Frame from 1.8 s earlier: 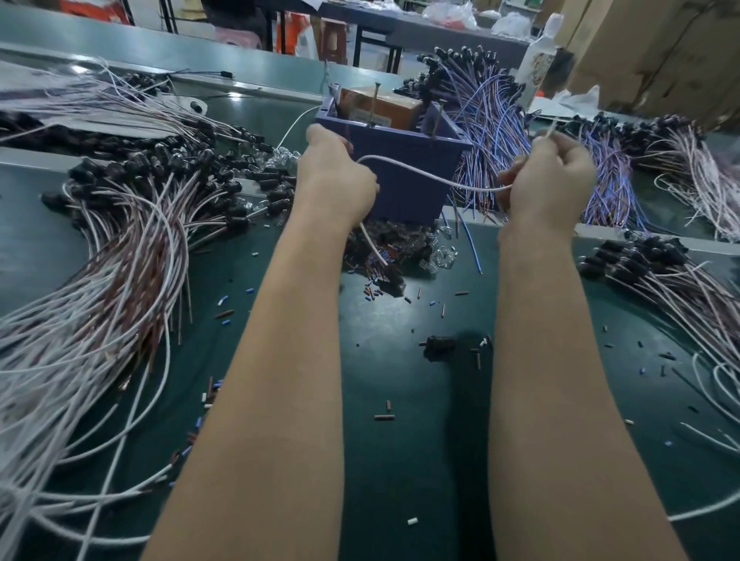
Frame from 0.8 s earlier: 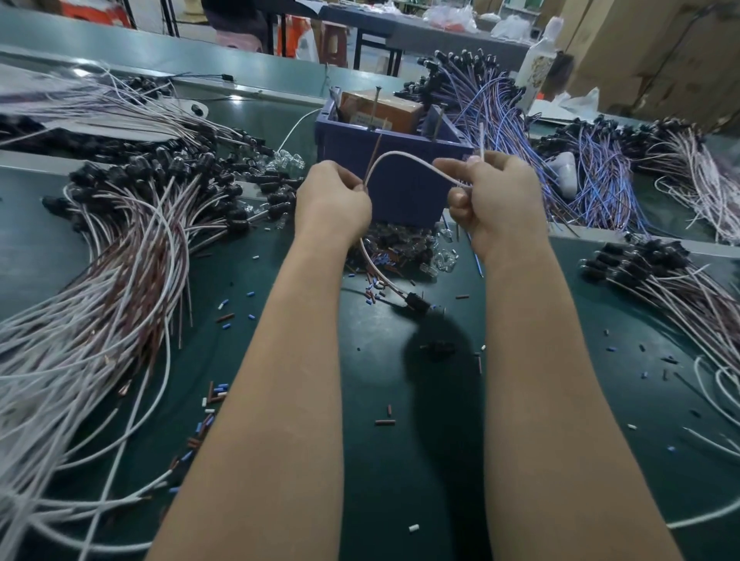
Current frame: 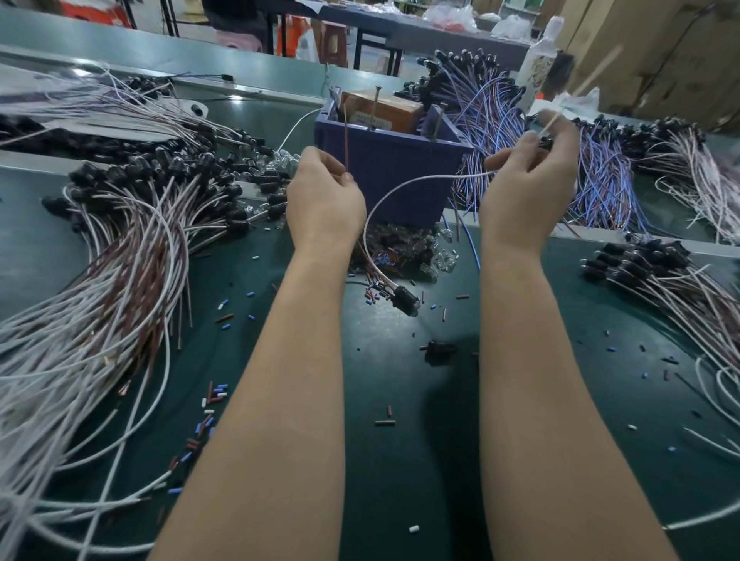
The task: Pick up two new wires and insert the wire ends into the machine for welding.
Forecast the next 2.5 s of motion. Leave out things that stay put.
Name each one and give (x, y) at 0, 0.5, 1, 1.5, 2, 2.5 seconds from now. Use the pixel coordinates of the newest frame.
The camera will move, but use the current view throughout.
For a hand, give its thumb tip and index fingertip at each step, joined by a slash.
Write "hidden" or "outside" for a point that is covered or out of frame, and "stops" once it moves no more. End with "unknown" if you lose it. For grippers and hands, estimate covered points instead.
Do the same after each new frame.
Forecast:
white and brown wire pair with black bulb socket: (368, 226) (376, 231) (379, 232) (387, 233) (389, 229) (448, 202)
left hand: (340, 171)/(338, 167) (343, 177)/(349, 164) (352, 176)/(366, 165) (369, 175)/(381, 166) (381, 183)/(387, 173) (440, 191)/(449, 204)
right hand: (536, 137)/(540, 117) (455, 181)/(448, 164) (447, 190)/(428, 174) (444, 186)/(430, 174) (461, 161)/(446, 159) (524, 113)/(531, 97)

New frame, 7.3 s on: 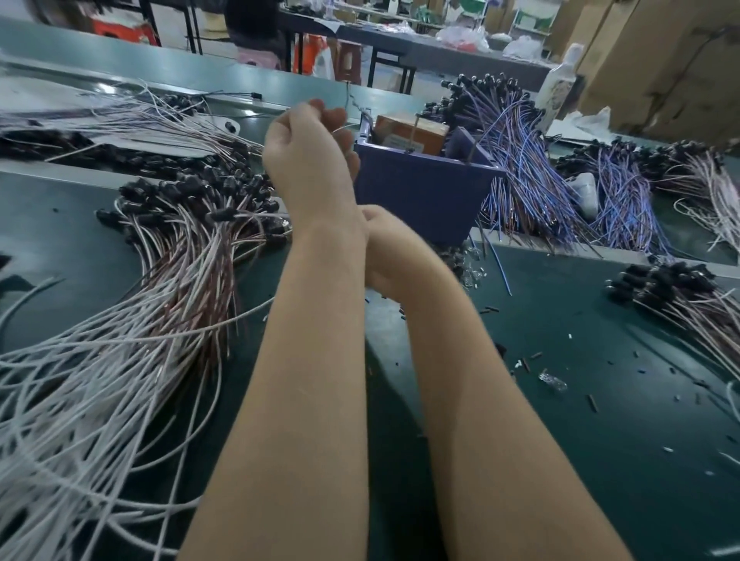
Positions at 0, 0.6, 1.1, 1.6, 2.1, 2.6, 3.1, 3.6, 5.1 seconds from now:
white and brown wire pair with black bulb socket: (345, 145) (449, 202) (429, 232) (432, 244) (429, 236) (418, 246) (423, 296) (412, 293) (423, 294)
left hand: (320, 122)/(330, 108) (429, 176)/(446, 201) (406, 178)/(432, 185) (436, 219)/(449, 243) (422, 229)/(434, 243) (355, 90)/(386, 98) (407, 161)/(429, 177) (371, 179)/(387, 174) (395, 186)/(405, 170)
right hand: (325, 232)/(311, 239) (486, 206)/(488, 197) (455, 214)/(465, 234) (434, 208)/(423, 226) (431, 195)/(418, 206) (410, 225)/(405, 239) (504, 104)/(489, 103) (493, 187)/(479, 184) (490, 199)/(481, 180)

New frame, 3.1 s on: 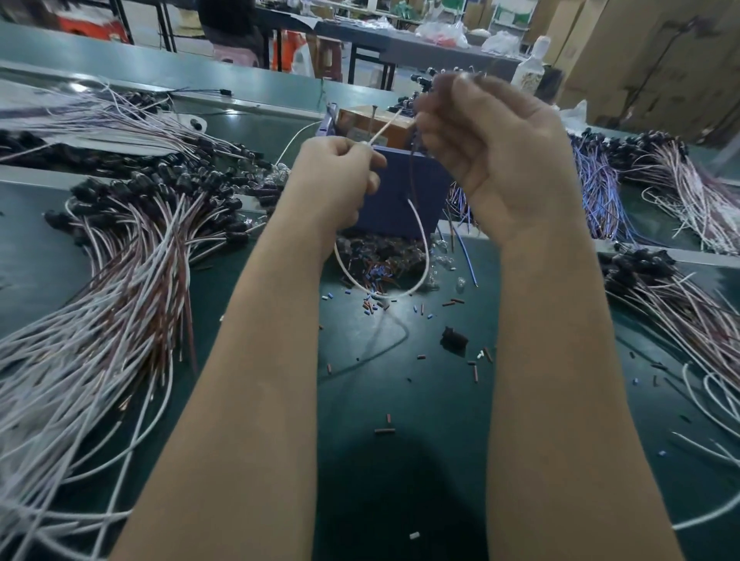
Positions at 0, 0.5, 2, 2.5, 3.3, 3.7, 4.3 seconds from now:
white and brown wire pair with black bulb socket: (382, 289) (376, 287) (387, 288) (387, 288) (386, 288) (386, 289) (402, 323)
left hand: (361, 152)/(382, 168) (329, 172)/(345, 168) (352, 179)/(362, 162) (356, 178)/(365, 160) (357, 181)/(365, 159) (358, 180)/(370, 164) (375, 249)/(393, 262)
right hand: (448, 92)/(433, 91) (452, 178)/(438, 175) (450, 191)/(441, 171) (448, 191)/(438, 173) (446, 195)/(438, 180) (448, 184)/(430, 191) (392, 247)/(391, 253)

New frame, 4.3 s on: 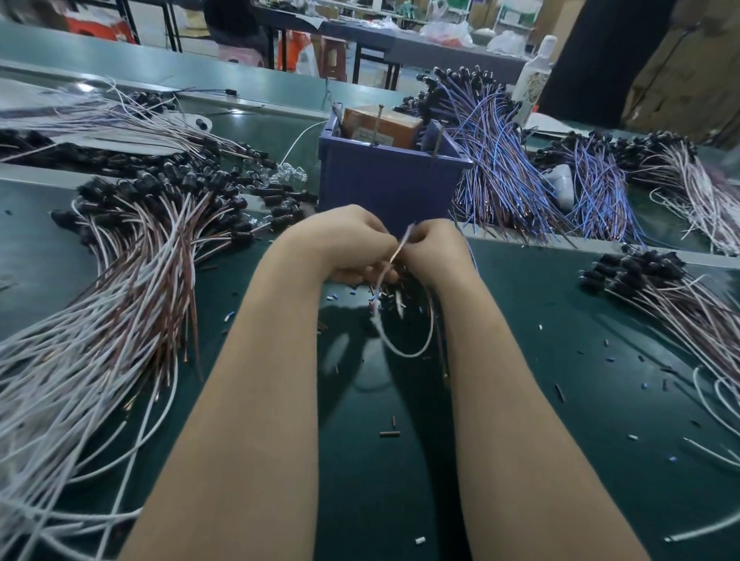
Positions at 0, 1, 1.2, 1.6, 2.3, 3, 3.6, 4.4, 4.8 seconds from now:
white and brown wire pair with black bulb socket: (407, 324) (353, 339) (345, 346) (363, 346) (377, 359) (408, 332) (420, 285) (414, 295) (421, 295)
left hand: (381, 250)/(399, 262) (396, 192)/(400, 199) (392, 185)/(397, 188) (401, 192)/(391, 190) (389, 210)/(385, 206) (394, 191)/(401, 164) (402, 184)/(398, 171) (400, 172)/(405, 167) (402, 174)/(403, 188)
right hand: (397, 248)/(396, 254) (402, 181)/(397, 171) (409, 177)/(401, 173) (399, 176)/(393, 175) (417, 159)/(408, 162) (399, 192)/(394, 192) (395, 192)/(397, 206) (406, 136)/(404, 149) (398, 146)/(399, 163)

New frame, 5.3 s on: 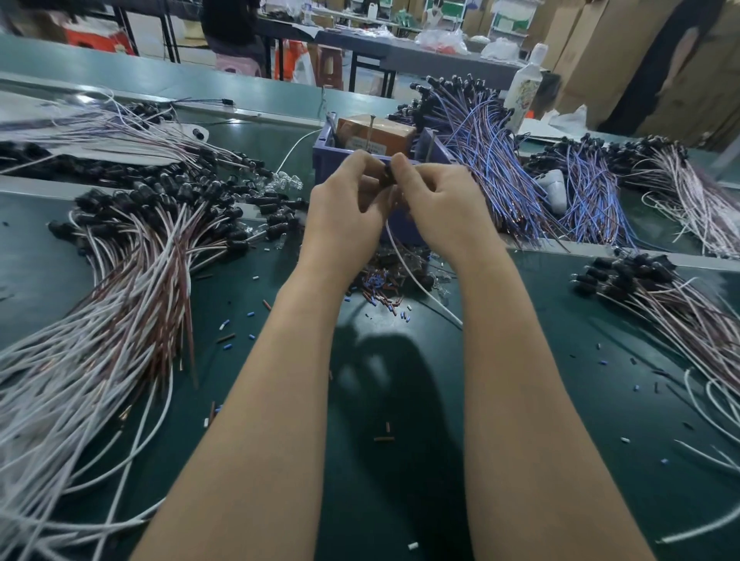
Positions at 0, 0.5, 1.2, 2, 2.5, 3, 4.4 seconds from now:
white and brown wire pair with black bulb socket: (422, 287) (431, 285) (390, 302) (390, 307) (372, 366) (411, 378) (432, 357)
left hand: (393, 189)/(392, 177) (387, 190)/(378, 179) (396, 185)/(392, 181) (369, 178)/(355, 181) (347, 255)/(328, 289) (451, 303)/(433, 294) (457, 303)/(441, 297)
right hand: (393, 154)/(385, 200) (394, 160)/(393, 151) (399, 158)/(397, 156) (415, 165)/(398, 167) (454, 240)/(445, 255) (478, 264)/(479, 262) (478, 236)/(467, 228)

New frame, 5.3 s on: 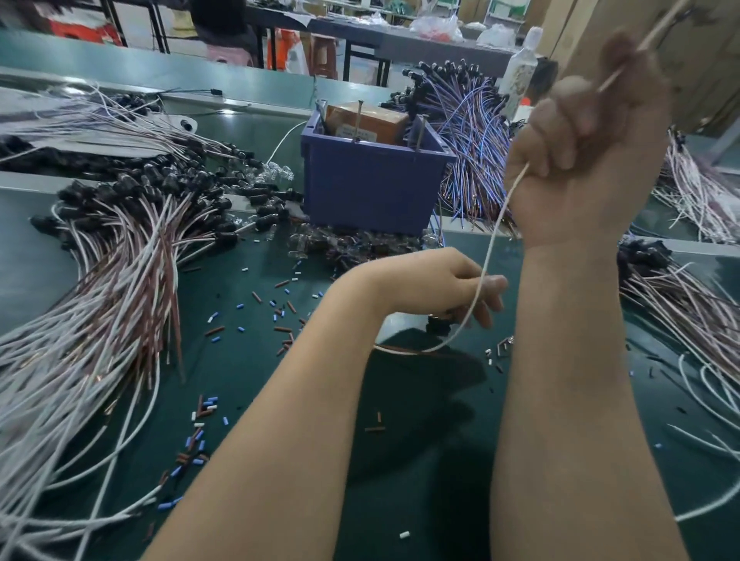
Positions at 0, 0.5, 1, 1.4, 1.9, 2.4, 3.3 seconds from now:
white and brown wire pair with black bulb socket: (457, 330) (405, 268) (370, 233) (364, 233) (366, 232) (366, 233) (378, 225)
left hand: (501, 274)/(495, 314) (419, 246)/(437, 260) (353, 184)/(352, 188) (334, 203)/(334, 184) (341, 195)/(349, 169) (347, 192)/(356, 165) (389, 162)/(401, 207)

